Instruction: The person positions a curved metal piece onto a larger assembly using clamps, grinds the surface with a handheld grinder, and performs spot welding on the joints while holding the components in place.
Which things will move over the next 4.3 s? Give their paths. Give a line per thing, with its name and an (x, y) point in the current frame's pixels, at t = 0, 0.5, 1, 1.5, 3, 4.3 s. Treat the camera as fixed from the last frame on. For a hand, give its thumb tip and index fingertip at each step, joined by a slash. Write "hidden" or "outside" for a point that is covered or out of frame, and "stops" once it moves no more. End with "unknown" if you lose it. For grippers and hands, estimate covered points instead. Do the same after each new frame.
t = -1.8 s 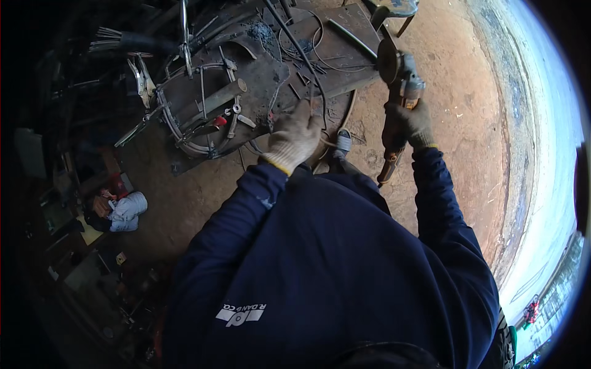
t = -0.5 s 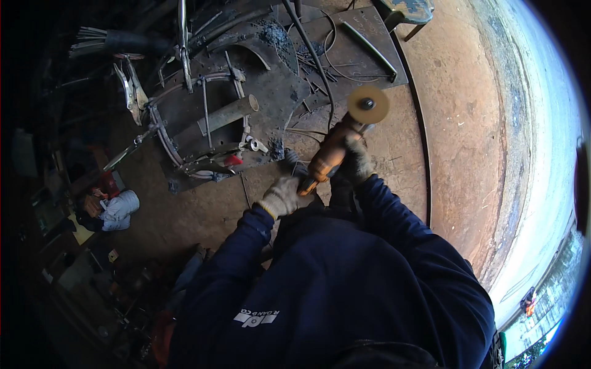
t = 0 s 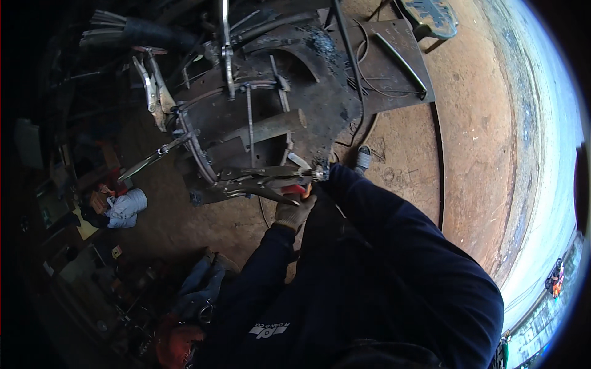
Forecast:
orange angle grinder: (306, 190) (323, 179) (339, 169) (353, 160) (305, 178) (305, 178)
thin curved metal rod: (285, 215) (260, 233) (258, 239) (211, 245) (204, 176) (207, 169)
left hand: (312, 195)/(303, 188) (271, 239)/(266, 233) (263, 248)/(265, 241) (208, 230)/(202, 218) (191, 170)/(200, 159) (197, 171)/(206, 169)
right hand: (313, 141)/(329, 138) (335, 115)/(351, 112) (345, 107)/(360, 104) (348, 121)/(362, 117) (236, 204)/(232, 197) (241, 189)/(234, 175)

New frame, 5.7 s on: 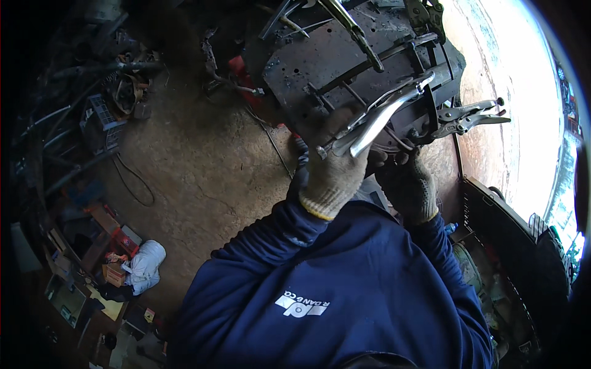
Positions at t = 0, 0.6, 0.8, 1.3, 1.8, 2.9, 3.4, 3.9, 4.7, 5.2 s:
thin curved metal rod: (384, 129) (389, 135) (390, 134) hidden hidden (372, 129) (373, 124) hidden hidden hidden
left hand: (374, 127)/(373, 122) (367, 124)/(368, 116) (373, 132)/(375, 122) (392, 138)/(379, 116) (390, 139)/(380, 116) (344, 100)/(345, 100) (363, 110)/(354, 124) (386, 145)/(383, 128) (361, 105)/(368, 115) (361, 99)/(370, 106)
right hand: (415, 154)/(399, 144) (418, 150)/(401, 143) (420, 149)/(403, 142) (433, 150)/(386, 141) (427, 148)/(387, 138) (399, 142)/(383, 145) (412, 149)/(394, 137) (408, 147)/(393, 139) (396, 150)/(385, 148) (377, 148)/(381, 142)

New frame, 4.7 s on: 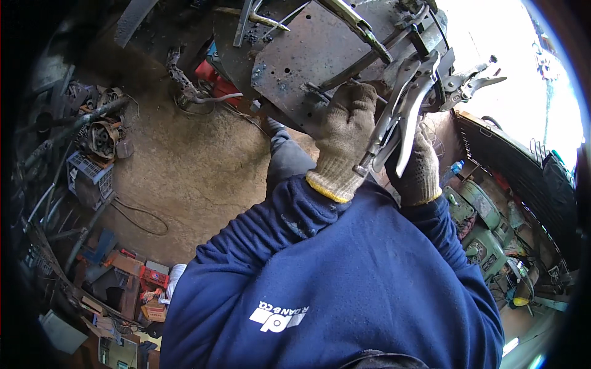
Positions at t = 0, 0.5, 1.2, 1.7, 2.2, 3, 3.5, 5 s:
orange angle grinder: (417, 76) (417, 76) (417, 76) (417, 76) (417, 76) (355, 33) (416, 53) (498, 42)
thin curved metal rod: hidden hidden (408, 120) (381, 101) (460, 160) (476, 65) (468, 55) (461, 34)
left hand: (364, 92)/(372, 99) (362, 86)/(372, 90) (342, 71)/(356, 70) (311, 63)/(322, 55) (437, 164)/(425, 151) (472, 69)/(468, 70) (454, 62)/(453, 52) (495, 50)/(469, 33)
right hand: (404, 125)/(392, 124) (388, 130)/(390, 122) (427, 158)/(413, 145) (445, 133)/(434, 129) (443, 112)/(433, 111) (364, 70)/(360, 67) (421, 89)/(417, 85) (468, 76)/(467, 65)

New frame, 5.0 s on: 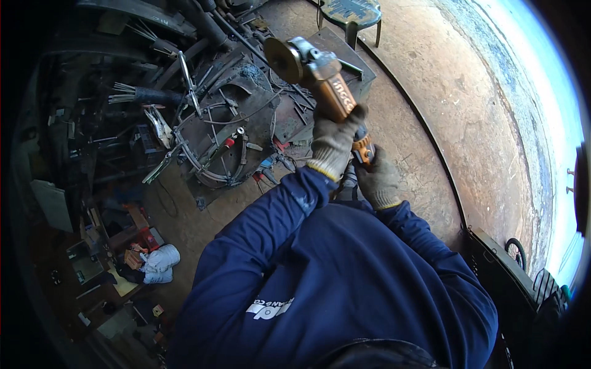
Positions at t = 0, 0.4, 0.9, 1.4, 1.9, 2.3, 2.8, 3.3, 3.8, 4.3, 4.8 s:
orange angle grinder: (336, 100) (338, 107) (335, 108) (343, 117) (354, 110) (366, 108) (349, 110) (320, 108) (316, 112) stops
thin curved metal rod: (249, 114) (249, 114) (249, 114) (249, 114) (244, 119) (292, 114) (265, 121) (271, 122) stops
left hand: (357, 114)/(342, 104) (352, 116)/(353, 113) (355, 117)/(350, 112) (376, 134)/(371, 119) (241, 125)/(243, 110) (294, 120)/(293, 110) (269, 123)/(269, 110) (270, 128)/(271, 111) (270, 125)/(269, 107) stops
right hand: (357, 161)/(371, 149) (349, 168)/(342, 153) (359, 152)/(357, 127) (336, 110)/(344, 93) (364, 99)/(367, 90) (367, 113)/(371, 101) (351, 126)/(355, 112) (333, 129)/(338, 115) (328, 133)/(336, 116) stops

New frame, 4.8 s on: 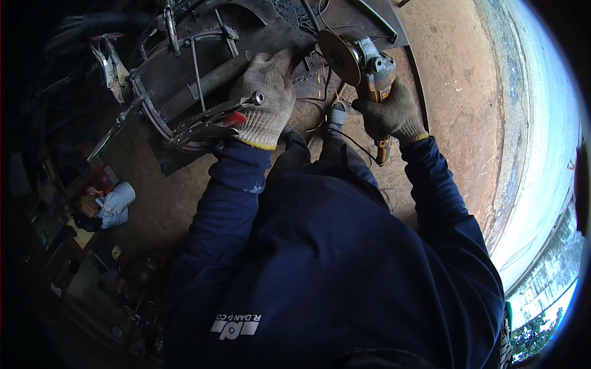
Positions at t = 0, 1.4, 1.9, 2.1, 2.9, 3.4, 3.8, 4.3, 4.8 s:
right hand: (358, 103)/(367, 85) (363, 105)/(371, 86) (361, 109)/(367, 87) (359, 111)/(366, 91) (356, 107)/(364, 83) (357, 102)/(368, 78) (356, 100)/(369, 74) (358, 103)/(369, 76) (358, 101)/(371, 71)

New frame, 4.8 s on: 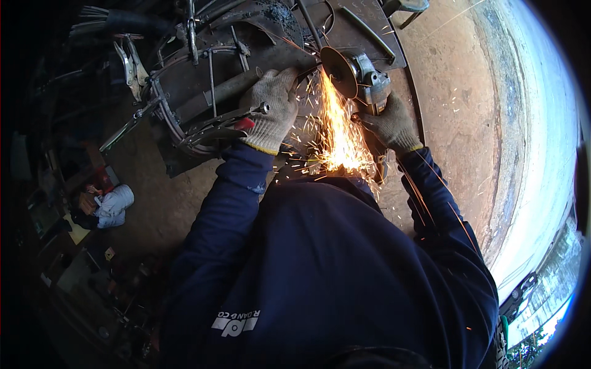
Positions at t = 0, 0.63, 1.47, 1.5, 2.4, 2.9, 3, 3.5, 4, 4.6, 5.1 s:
thin curved metal rod: (292, 83) (291, 82) (291, 83) (291, 83) (291, 82) (291, 80) (291, 79) (299, 82) (307, 84) (310, 84) (315, 87)
left hand: (294, 83)/(297, 72) (295, 82)/(296, 70) (291, 87)/(294, 73) (291, 87)/(294, 73) (291, 86)/(294, 70) (294, 81)/(293, 71) (293, 81)/(293, 70) (301, 83)/(300, 78) (311, 85)/(310, 81) (313, 89)/(310, 84) (320, 91)/(314, 87)
right hand: (355, 118)/(368, 91) (355, 116)/(365, 92) (355, 120)/(366, 98) (355, 120)/(366, 98) (358, 121)/(365, 104) (356, 121)/(365, 101) (356, 122)/(365, 105) (362, 128)/(370, 106) (360, 124)/(375, 104) (365, 127)/(378, 107) (367, 126)/(382, 107)

